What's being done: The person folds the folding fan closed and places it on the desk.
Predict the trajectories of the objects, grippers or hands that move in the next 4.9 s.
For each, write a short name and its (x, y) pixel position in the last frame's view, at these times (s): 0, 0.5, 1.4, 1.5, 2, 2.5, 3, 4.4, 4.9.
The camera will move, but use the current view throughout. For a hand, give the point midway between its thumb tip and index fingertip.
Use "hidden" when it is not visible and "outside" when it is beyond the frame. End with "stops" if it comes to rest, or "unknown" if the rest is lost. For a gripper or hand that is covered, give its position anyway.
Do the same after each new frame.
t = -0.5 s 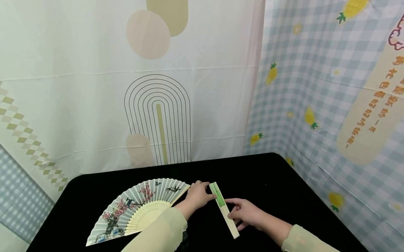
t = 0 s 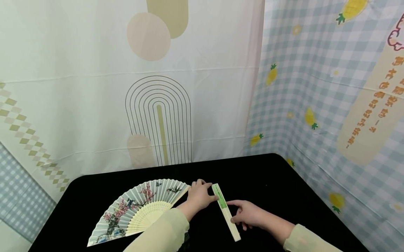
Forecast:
left hand: (216, 190) (216, 190) (216, 190) (216, 190) (215, 190) (213, 189) (209, 187) (182, 190) (172, 191)
right hand: (229, 211) (229, 213) (231, 214) (231, 214) (231, 214) (232, 213) (230, 204) (207, 194) (196, 193)

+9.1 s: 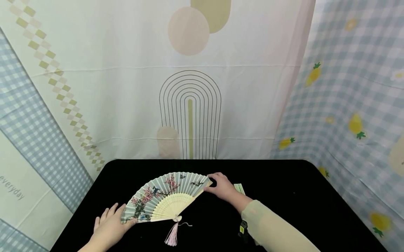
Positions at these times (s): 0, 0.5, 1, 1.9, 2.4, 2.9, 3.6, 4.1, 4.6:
floral folding fan with pink tassel: (169, 195) (169, 194) (169, 193) (169, 191) (168, 192) (169, 191) (176, 181) stops
right hand: (207, 181) (208, 177) (207, 174) (208, 171) (209, 171) (211, 172) (221, 167) (220, 165) (219, 163)

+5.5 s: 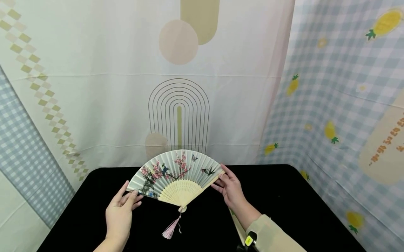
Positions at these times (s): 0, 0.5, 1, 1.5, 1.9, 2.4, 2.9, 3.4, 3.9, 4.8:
floral folding fan with pink tassel: (179, 180) (178, 182) (178, 185) (178, 187) (179, 188) (180, 190) (180, 191) (181, 193) stops
left hand: (133, 184) (135, 183) (138, 183) (139, 183) (140, 184) (144, 183) (146, 183) (148, 184) (151, 183) (155, 183)
right hand: (222, 168) (220, 171) (219, 172) (217, 172) (217, 173) (216, 174) (217, 174) (215, 175) (213, 174) (209, 180)

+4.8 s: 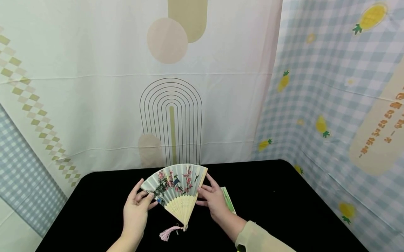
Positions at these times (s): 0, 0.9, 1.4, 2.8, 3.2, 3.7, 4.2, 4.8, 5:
floral folding fan with pink tassel: (179, 195) (179, 195) (180, 196) (179, 201) (179, 201) (179, 203) (178, 204) stops
left hand: (149, 186) (151, 185) (153, 184) (158, 185) (159, 184) (161, 185) (163, 185) (166, 185) (168, 186)
right hand: (204, 179) (199, 185) (197, 188) (192, 193) (191, 193) (190, 194) (187, 196) (185, 198) (184, 199)

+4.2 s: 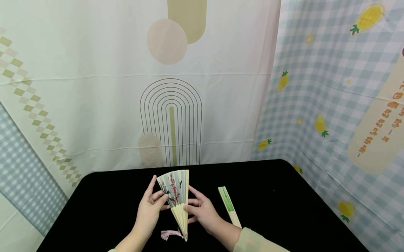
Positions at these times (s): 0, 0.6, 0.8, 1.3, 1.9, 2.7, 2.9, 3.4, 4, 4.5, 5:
floral folding fan with pink tassel: (178, 204) (178, 206) (178, 207) (178, 208) (178, 210) (179, 211) (178, 210) (176, 206) (178, 212) (181, 216) (181, 218)
left hand: (163, 185) (166, 185) (168, 185) (169, 185) (171, 186) (171, 184) (170, 184) (165, 182) (168, 189) (171, 195) (172, 200)
right hand: (187, 195) (185, 197) (184, 198) (183, 199) (181, 201) (181, 201) (182, 202) (182, 208) (184, 214) (186, 218) (185, 220)

